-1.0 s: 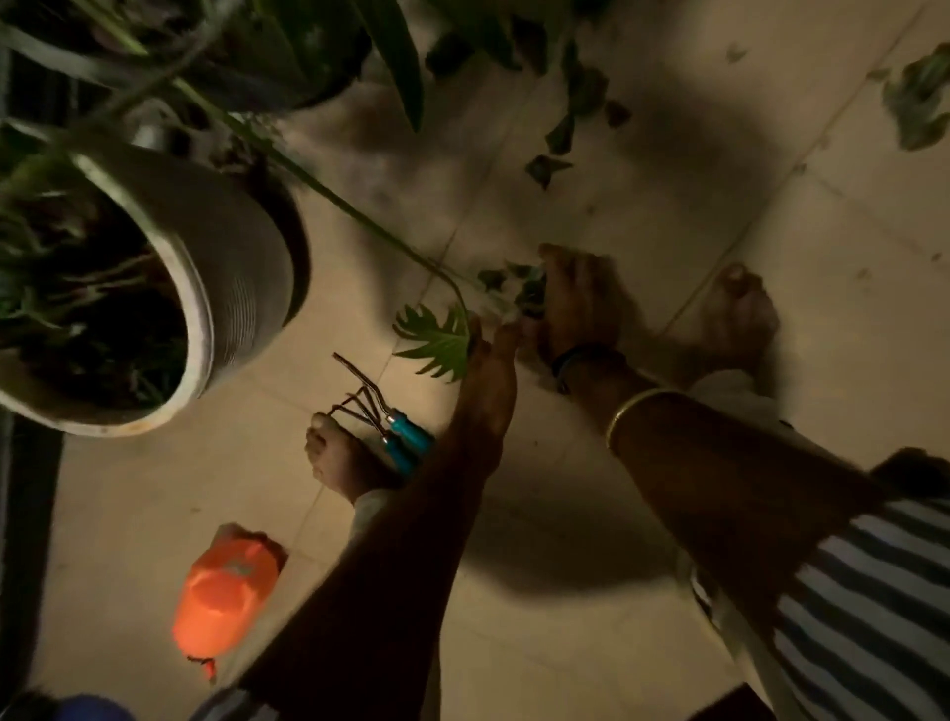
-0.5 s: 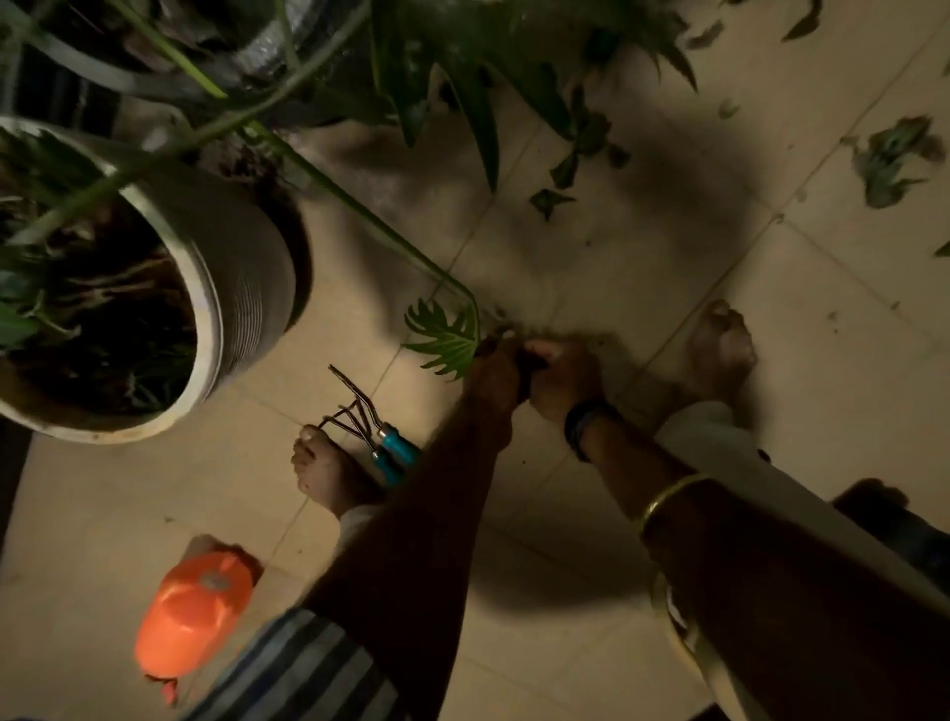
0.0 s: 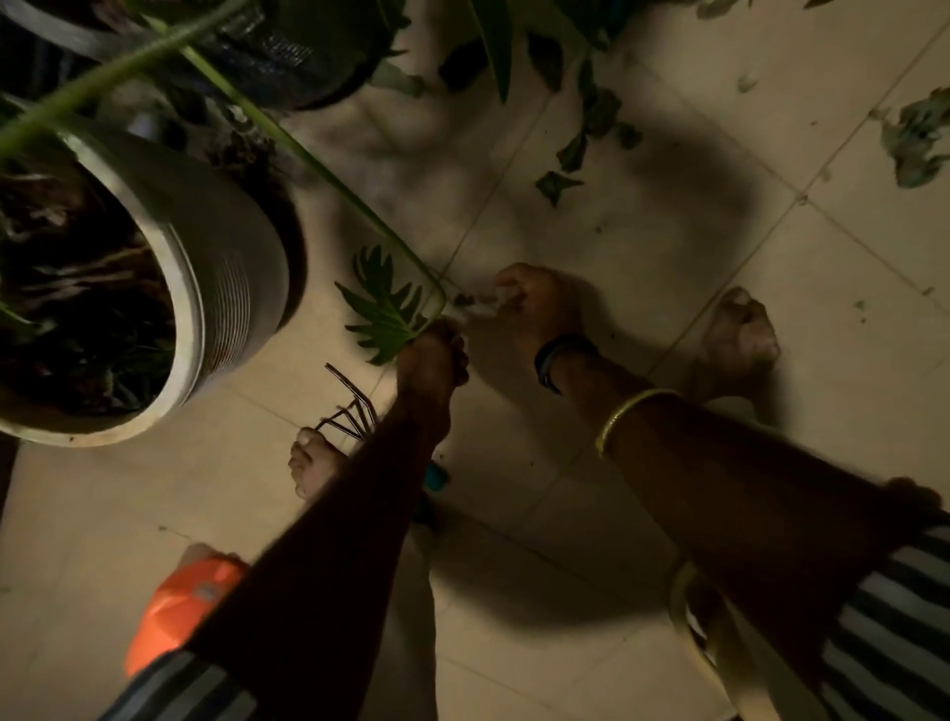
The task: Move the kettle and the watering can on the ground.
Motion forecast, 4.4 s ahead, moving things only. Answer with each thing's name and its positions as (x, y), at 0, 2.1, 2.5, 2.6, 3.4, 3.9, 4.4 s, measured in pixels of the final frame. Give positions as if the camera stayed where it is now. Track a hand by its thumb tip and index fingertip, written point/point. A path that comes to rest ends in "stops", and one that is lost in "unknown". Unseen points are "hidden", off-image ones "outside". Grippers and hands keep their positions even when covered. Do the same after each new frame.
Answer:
bunch of dry green leaves: (453, 354) (467, 262) (435, 292) (427, 300) (526, 311) hidden hidden
left hand: (448, 332)/(462, 333) (471, 239)/(467, 229) unknown

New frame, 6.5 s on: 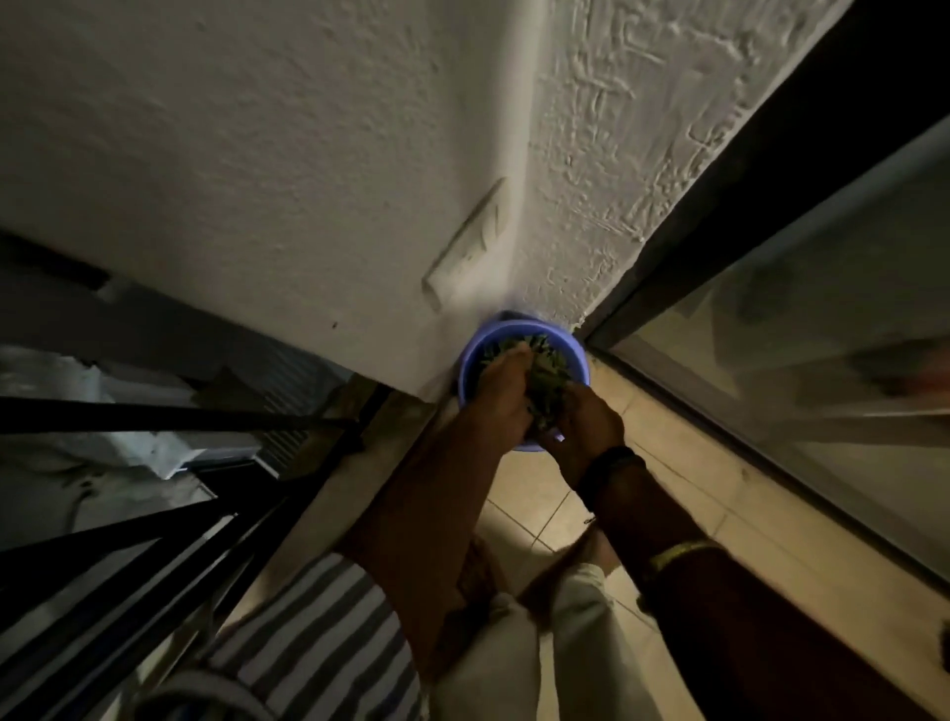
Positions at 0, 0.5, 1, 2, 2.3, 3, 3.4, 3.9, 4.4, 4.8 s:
left hand: (529, 344)/(516, 360) (586, 327)/(595, 343) unknown
right hand: (563, 394)/(555, 390) (701, 387)/(686, 371) unknown

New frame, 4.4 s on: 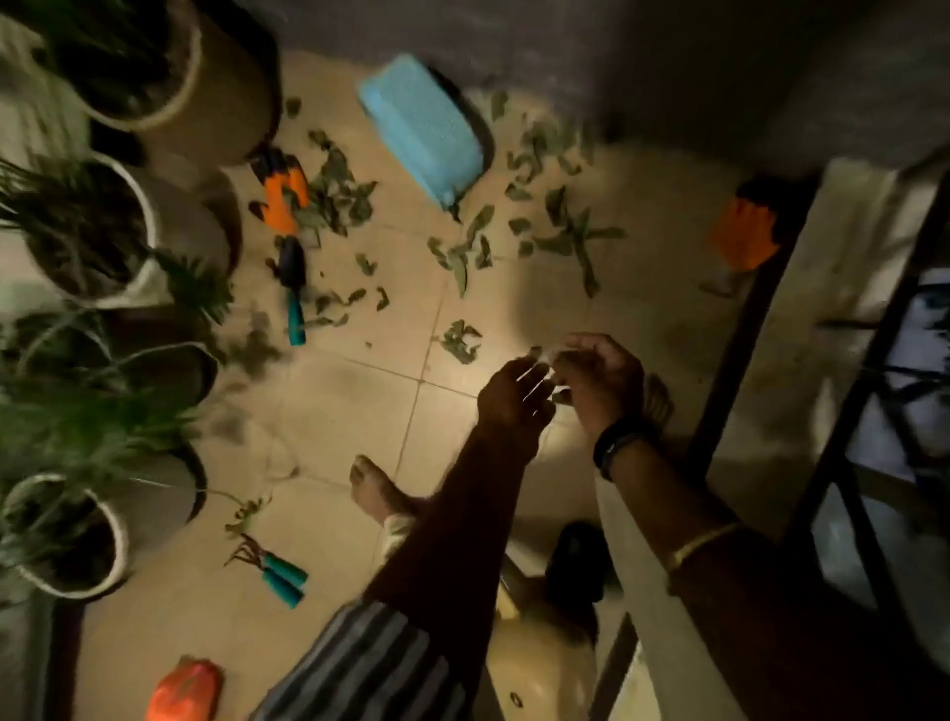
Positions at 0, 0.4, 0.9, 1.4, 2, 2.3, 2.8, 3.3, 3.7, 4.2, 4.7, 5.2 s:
bunch of dry green leaves: (462, 342) (462, 342) (462, 342) (447, 380) (418, 383) (417, 378) (436, 338) (446, 334) (466, 325) (447, 306) (437, 309) (433, 331)
left hand: (525, 367)/(538, 361) (499, 386)/(507, 390) (468, 372)/(475, 363) (438, 372)/(443, 367) (400, 366)/(409, 364) (392, 358)/(412, 365) (421, 321)/(428, 326) (432, 318)/(441, 321) (452, 290)/(465, 300) (432, 304)/(439, 300) (418, 304)/(429, 305) (417, 318)/(421, 316)
right hand: (555, 361)/(561, 345) (525, 365)/(530, 352) (470, 380)/(468, 363) (462, 356)/(461, 352) (425, 350)/(423, 343) (446, 344)/(438, 345) (464, 285)/(463, 271) (472, 294)/(471, 289) (455, 301)/(461, 286) (445, 279)/(442, 265) (443, 296)/(448, 287) (445, 265)/(425, 250)

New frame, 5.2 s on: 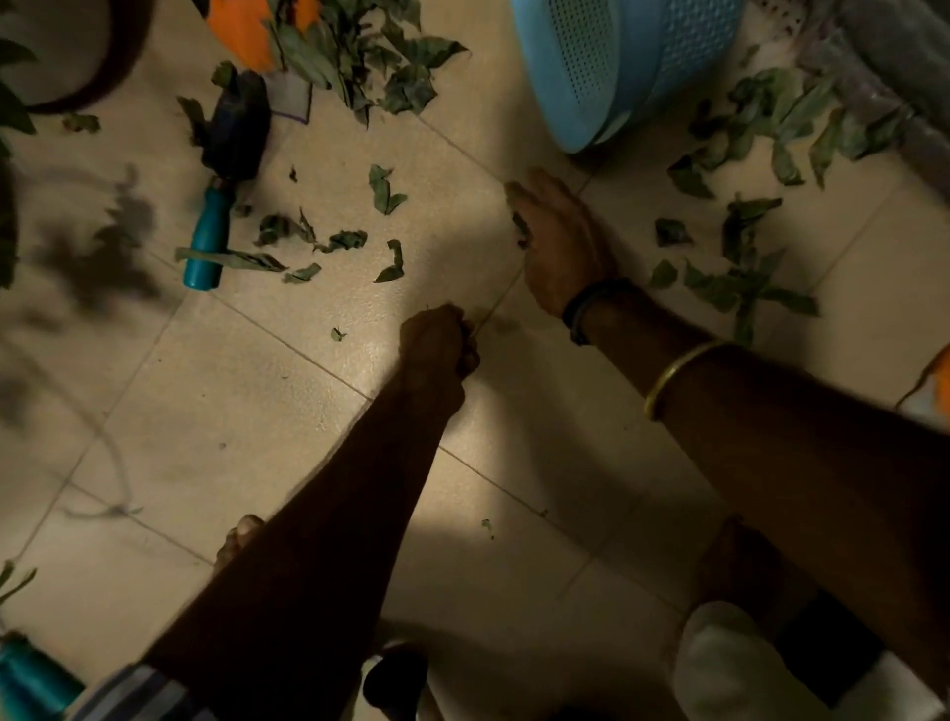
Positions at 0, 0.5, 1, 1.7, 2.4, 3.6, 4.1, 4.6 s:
bunch of dry green leaves: (466, 342) (455, 369) hidden hidden hidden hidden hidden outside
left hand: (456, 314)/(467, 314) (444, 333)/(455, 337) unknown
right hand: (542, 237)/(516, 193) (535, 334)/(528, 315) unknown

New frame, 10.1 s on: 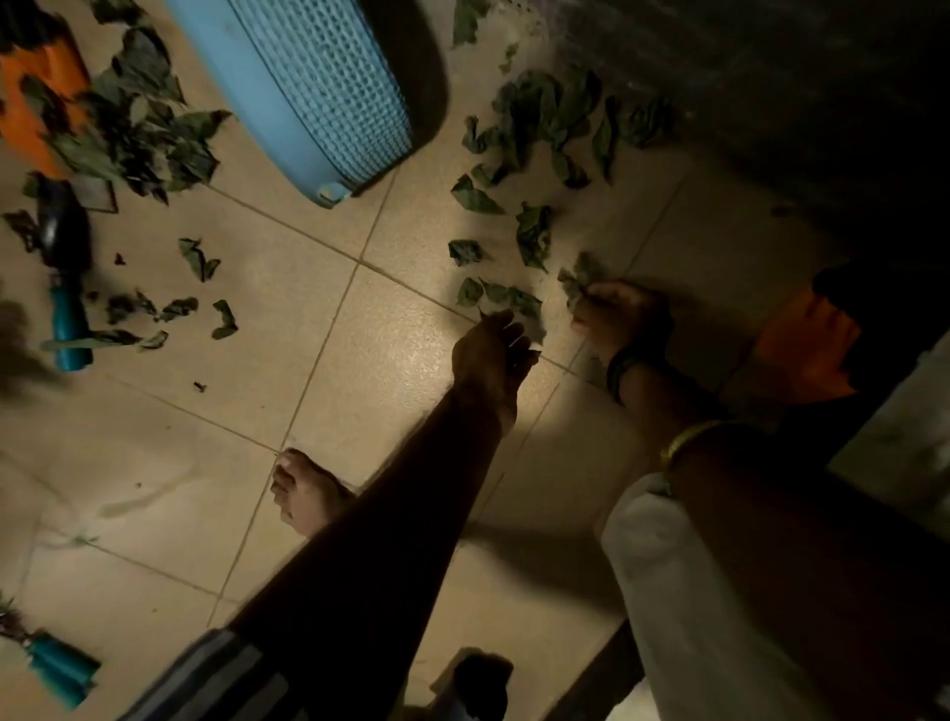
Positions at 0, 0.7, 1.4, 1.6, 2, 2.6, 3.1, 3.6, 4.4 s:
bunch of dry green leaves: (520, 342) (463, 345) (431, 346) (430, 338) (437, 327) (431, 313) (452, 292) (444, 329) hidden
left hand: (512, 322)/(518, 320) (447, 328)/(457, 327) (418, 322)/(435, 313) (401, 323)/(421, 311) (414, 304)/(439, 306) (413, 283)/(427, 281) (425, 249)/(445, 262) (412, 289)/(435, 303) unknown
right hand: (575, 300)/(580, 291) (515, 301)/(511, 275) (439, 340)/(428, 341) (476, 301)/(467, 282) (440, 306)/(442, 295) (462, 258)/(449, 254) (522, 244)/(540, 187) (524, 286)/(530, 268) unknown

